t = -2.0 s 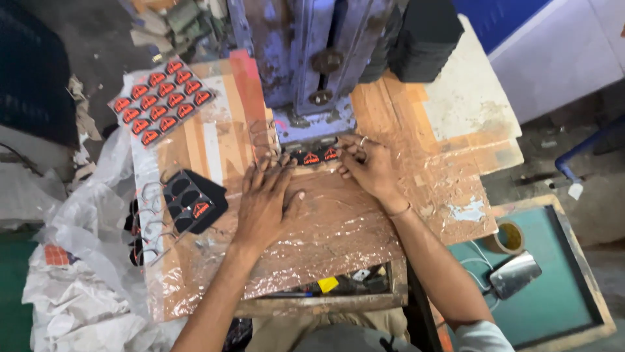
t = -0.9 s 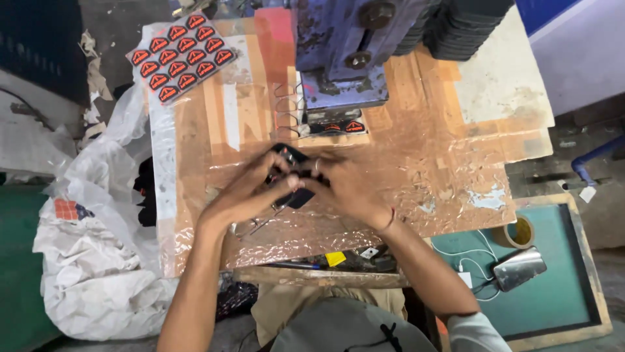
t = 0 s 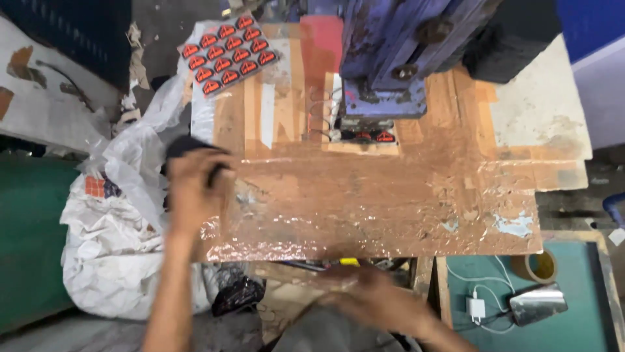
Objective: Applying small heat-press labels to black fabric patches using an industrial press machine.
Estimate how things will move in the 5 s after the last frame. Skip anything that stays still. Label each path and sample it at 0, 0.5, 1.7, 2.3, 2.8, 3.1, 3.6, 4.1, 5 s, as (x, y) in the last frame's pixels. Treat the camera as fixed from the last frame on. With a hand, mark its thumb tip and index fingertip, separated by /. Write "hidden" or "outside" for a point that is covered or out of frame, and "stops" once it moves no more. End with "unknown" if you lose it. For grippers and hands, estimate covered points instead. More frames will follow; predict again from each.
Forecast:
partly used clear sheet of orange labels: (350, 124) (350, 124) (365, 153) (238, 146) (236, 154) stops
full clear sheet of orange labels: (228, 55) (221, 35) (487, 170) (487, 170) (487, 170) (487, 170) (517, 196) (388, 164) (401, 144)
black fabric patch: (361, 136) (361, 136) (358, 153) (242, 145) (238, 149) stops
black fabric patch: hidden hidden outside (380, 170) (372, 126) stops
left hand: (227, 172)/(224, 159) (235, 68)/(227, 57) (321, 185)/(335, 170) (283, 192)/(271, 152) (351, 161)/(347, 122) (354, 163)/(346, 128) (356, 166)/(352, 132) (345, 165)/(346, 138) (354, 173)/(352, 136)
right hand: (334, 304)/(325, 277) (422, 195)/(424, 188) (531, 38)/(547, 8) (367, 238)/(382, 193) (373, 161)/(381, 124) (371, 160)/(379, 130) (527, 205)/(545, 209) (417, 174)/(421, 167) (417, 152)/(427, 134)

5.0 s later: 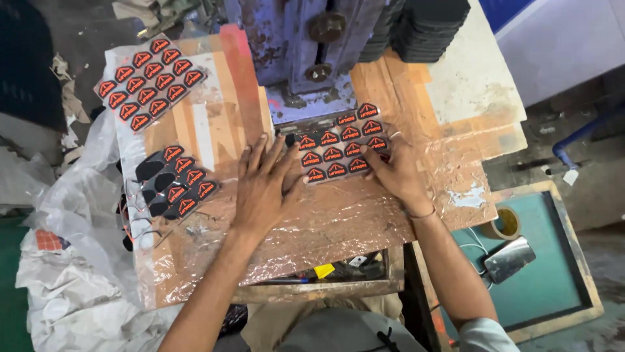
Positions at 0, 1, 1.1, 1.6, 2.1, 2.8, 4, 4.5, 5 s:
partly used clear sheet of orange labels: (169, 192) (277, 232) (285, 207) (343, 188) (396, 171) (426, 159) stops
full clear sheet of orange labels: (341, 146) (343, 144) (343, 144) (343, 144) (343, 144) (343, 137) (202, 213) (198, 207) (198, 207)
black fabric patch: (171, 186) (262, 233) (271, 202) (283, 204) (168, 199) hidden hidden hidden hidden
black fabric patch: (305, 138) (305, 138) (305, 138) (305, 138) (305, 138) (307, 126) (154, 187) (155, 181) (155, 181)
black fabric patch: hidden hidden hidden hidden hidden hidden (312, 151) (303, 132) (307, 132)
left hand: (306, 181)/(296, 146) (259, 226)/(234, 209) (278, 205)/(250, 182) (284, 174)/(292, 189) (217, 206)/(215, 187) (317, 127)/(289, 84) (249, 181)/(210, 144) (300, 164)/(287, 131) (300, 165)/(286, 133)
right hand: (363, 150)/(369, 130) (319, 226)/(313, 192) (316, 204)/(308, 184) (322, 293)/(324, 289) (430, 177)/(433, 165) (466, 153)/(484, 135) (323, 213)/(327, 168) (319, 172)/(321, 131) (330, 177)/(339, 156)

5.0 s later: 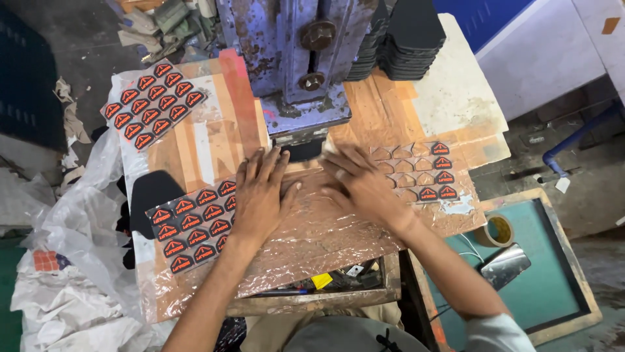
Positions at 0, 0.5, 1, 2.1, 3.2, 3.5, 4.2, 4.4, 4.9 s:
partly used clear sheet of orange labels: (414, 174) (462, 201) (289, 180) (290, 138) (290, 137) (290, 135) (284, 139) stops
full clear sheet of orange labels: (199, 226) (199, 226) (199, 226) (199, 226) (199, 226) (199, 226) (199, 226) (189, 245) (309, 225)
black fabric patch: (156, 202) (156, 202) (156, 202) (156, 202) (156, 202) (156, 202) (156, 202) (134, 224) (263, 204)
left hand: (299, 184)/(284, 153) (301, 188)/(290, 156) (299, 190)/(293, 156) (303, 188)/(286, 153) (306, 189)/(285, 155) (305, 189)/(285, 154) (248, 199)/(224, 171) (151, 240)/(127, 233) (268, 203)/(270, 198)
right hand: (328, 194)/(336, 174) (468, 216)/(487, 197) (332, 184)/(329, 157) (326, 149)/(329, 142) (328, 148)/(331, 150) (327, 148)/(330, 151) (354, 169)/(348, 152) (374, 203)/(368, 187) (323, 210)/(325, 198)

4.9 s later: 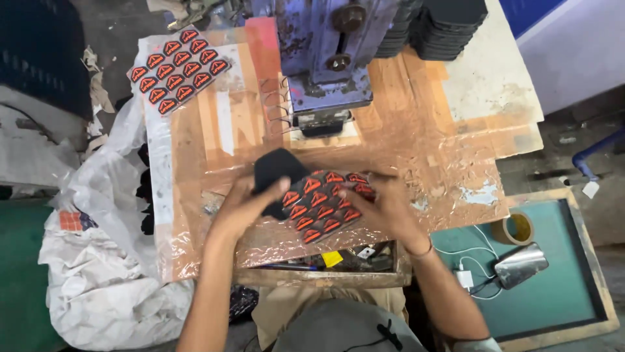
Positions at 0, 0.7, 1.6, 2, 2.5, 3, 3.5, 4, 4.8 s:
partly used clear sheet of orange labels: (305, 110) (305, 110) (308, 113) (251, 178) (192, 178) (189, 175) (184, 185) stops
full clear sheet of orange labels: (325, 204) (397, 192) (447, 166) (447, 166) (447, 166) (447, 166) (447, 166) (447, 166) (494, 182)
black fabric patch: (321, 128) (321, 128) (326, 130) (253, 186) (196, 185) (192, 186) stops
black fabric patch: hidden hidden hidden (453, 5) (382, 149) (382, 148) (325, 126) (327, 123) (323, 131)
left hand: (285, 179)/(287, 176) (275, 183)/(261, 155) (304, 147)/(313, 131) (243, 226)/(247, 209) (194, 219)/(195, 207) (206, 222)/(188, 193) (305, 142)/(300, 120) (307, 141)/(305, 126) (309, 158)/(308, 135)
right hand: (339, 192)/(341, 181) (415, 184)/(415, 181) (476, 104)/(504, 75) (461, 38)/(469, 22) (416, 171)/(417, 168) (374, 209)/(387, 175) (332, 175)/(337, 131) (334, 158)/(340, 129) (510, 195)/(516, 193)

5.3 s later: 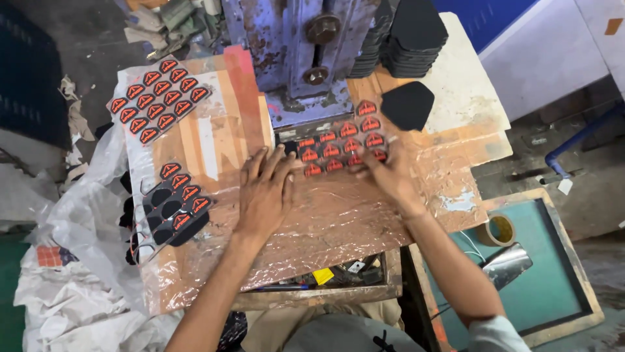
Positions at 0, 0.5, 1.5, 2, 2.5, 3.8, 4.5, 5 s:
partly used clear sheet of orange labels: (170, 211) (170, 211) (172, 213) (291, 215) hidden (425, 176) stops
full clear sheet of orange labels: (340, 143) (336, 143) (340, 142) (340, 142) (340, 142) (338, 135) (193, 226) (192, 222)
black fabric patch: (178, 216) (178, 216) (174, 223) (288, 210) (298, 209) hidden hidden hidden
black fabric patch: (300, 148) (300, 148) (300, 148) (300, 148) (300, 148) (309, 142) (147, 209) (152, 203)
black fabric patch: (407, 105) (407, 105) (407, 105) (407, 105) (407, 105) (414, 98) (314, 164) (306, 149)
left hand: (290, 179)/(290, 156) (303, 183)/(293, 153) (181, 200)/(147, 176) (284, 207)/(268, 201) (297, 193)/(294, 205) (304, 142)/(297, 119) (232, 199)/(190, 171) (301, 181)/(288, 149)
right hand: (359, 151)/(366, 139) (353, 147)/(361, 138) (378, 192)/(382, 175) (315, 209)/(311, 195) (349, 304)/(352, 299) (419, 142)/(438, 114) (324, 229)/(326, 182) (321, 185)/(323, 146)

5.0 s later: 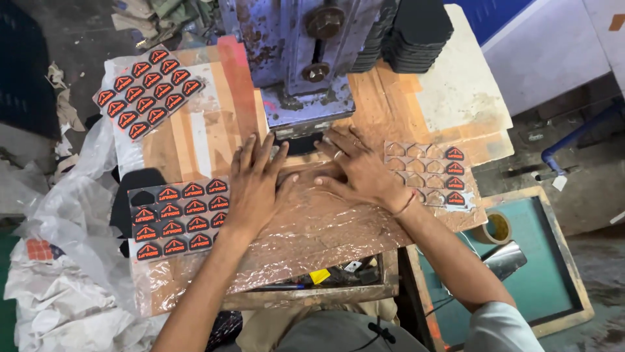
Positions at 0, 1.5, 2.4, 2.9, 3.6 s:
partly used clear sheet of orange labels: (425, 176) (280, 168) (278, 169) (273, 164) (273, 164)
full clear sheet of orange labels: (183, 219) (183, 219) (183, 219) (183, 219) (293, 213)
black fabric patch: (139, 199) (139, 199) (139, 199) (141, 190) (262, 203)
left hand: (296, 176)/(284, 144) (286, 183)/(285, 150) (288, 179)/(286, 152) (177, 197)/(139, 172) (262, 183)/(266, 190)
right hand: (317, 181)/(320, 141) (325, 163)/(320, 144) (324, 167)/(321, 146) (339, 200)/(335, 184) (320, 205)/(312, 190)

